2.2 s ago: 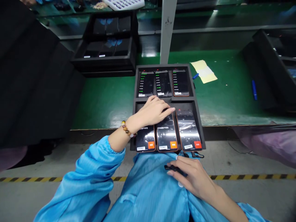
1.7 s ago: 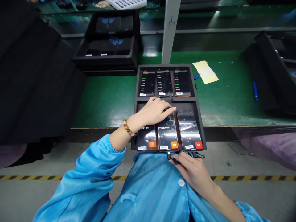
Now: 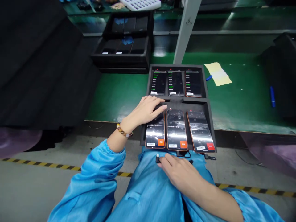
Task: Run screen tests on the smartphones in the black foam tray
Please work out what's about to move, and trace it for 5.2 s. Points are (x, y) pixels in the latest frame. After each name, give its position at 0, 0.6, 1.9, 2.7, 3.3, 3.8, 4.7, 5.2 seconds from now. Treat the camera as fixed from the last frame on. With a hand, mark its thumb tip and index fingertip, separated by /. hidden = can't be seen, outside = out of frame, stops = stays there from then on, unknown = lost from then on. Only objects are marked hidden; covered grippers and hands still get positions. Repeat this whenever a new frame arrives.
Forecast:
short black USB adapter cable: (158, 160) (157, 151) (161, 153) stops
left hand: (132, 109)/(132, 105) (128, 109)/(129, 104) (117, 77)/(118, 75) (119, 82)/(115, 74) (123, 85)/(116, 73) (116, 127)/(122, 119) (115, 151)/(126, 143) (117, 146)/(127, 136)
right hand: (125, 171)/(129, 173) (124, 161)/(126, 164) (170, 84)/(162, 81) (162, 87)/(153, 82) (182, 110)/(176, 101) (183, 164)/(179, 150) (183, 153)/(177, 138) (161, 148)/(151, 135)

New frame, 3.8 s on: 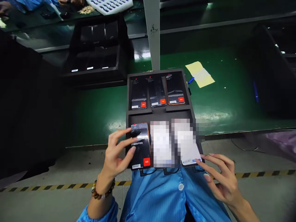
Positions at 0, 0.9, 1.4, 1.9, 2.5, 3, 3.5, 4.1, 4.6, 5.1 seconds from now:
short black USB adapter cable: (198, 170) (198, 170) (198, 170) (198, 170) (198, 170) (198, 170) (175, 182) (176, 186) (245, 164) (206, 89)
short black USB adapter cable: (171, 172) (171, 172) (171, 172) (171, 172) (171, 172) (171, 172) (171, 172) (171, 180) (238, 158) (195, 87)
short black USB adapter cable: (147, 173) (147, 173) (147, 173) (147, 173) (147, 173) (147, 173) (147, 173) (148, 179) (145, 173) (141, 169)
left hand: (97, 150)/(101, 142) (99, 177)/(108, 167) (100, 171)/(108, 160) (99, 176)/(109, 166) (102, 164)/(110, 153) (72, 162)/(80, 163) (95, 182)/(96, 185) (108, 178)/(112, 188) (108, 179)/(117, 182) (90, 170)/(94, 165)
right hand: (171, 178)/(163, 166) (169, 167)/(161, 153) (146, 166)/(133, 155) (159, 160)/(148, 148) (169, 165)/(164, 159) (156, 175)/(159, 178) (132, 187)/(140, 182) (131, 178)/(133, 183) (218, 127)/(208, 140) (179, 68)/(187, 79)

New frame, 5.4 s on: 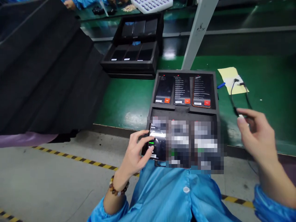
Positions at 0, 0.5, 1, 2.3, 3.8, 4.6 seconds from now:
short black USB adapter cable: (160, 165) (164, 171) (162, 169) (167, 169) (246, 109) (246, 109)
left hand: (114, 151)/(117, 145) (125, 166)/(130, 170) (122, 163)/(120, 176) (116, 171)/(125, 163) (110, 135)/(116, 129) (112, 138)/(120, 131)
right hand: (205, 121)/(208, 112) (212, 178)/(201, 172) (135, 210)/(134, 199) (168, 203)/(166, 201) (166, 146)/(156, 135) (190, 158)/(181, 148)

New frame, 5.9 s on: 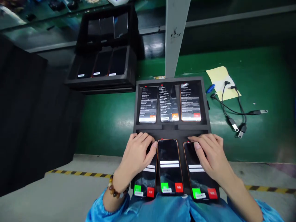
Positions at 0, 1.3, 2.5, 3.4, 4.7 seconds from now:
left hand: (120, 145)/(119, 151) (120, 139)/(118, 150) (101, 180)/(96, 157) (104, 158)/(100, 142) (121, 155)/(120, 135)
right hand: (162, 148)/(155, 144) (145, 153)/(138, 141) (180, 170)/(179, 153) (156, 171)/(145, 159) (155, 165)/(169, 150)

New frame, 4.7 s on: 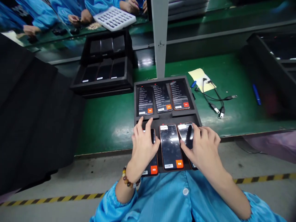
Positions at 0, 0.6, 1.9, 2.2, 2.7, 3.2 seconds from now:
left hand: (121, 140)/(119, 122) (120, 140)/(121, 126) (99, 103)/(101, 102) (99, 103)/(101, 102) (97, 106)/(98, 105) (102, 155)/(108, 149)
right hand: (151, 143)/(159, 128) (150, 140)/(160, 126) (128, 143)/(139, 129) (127, 143)/(141, 130) (130, 143)/(145, 127) (171, 155)/(162, 148)

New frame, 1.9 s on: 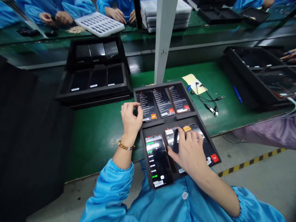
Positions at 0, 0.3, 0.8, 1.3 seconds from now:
left hand: (104, 110)/(105, 108) (103, 110)/(105, 109) (102, 113)/(103, 111) (114, 165)/(119, 157)
right hand: (137, 147)/(146, 132) (137, 147)/(148, 132) (141, 147)/(153, 129) (180, 152)/(170, 147)

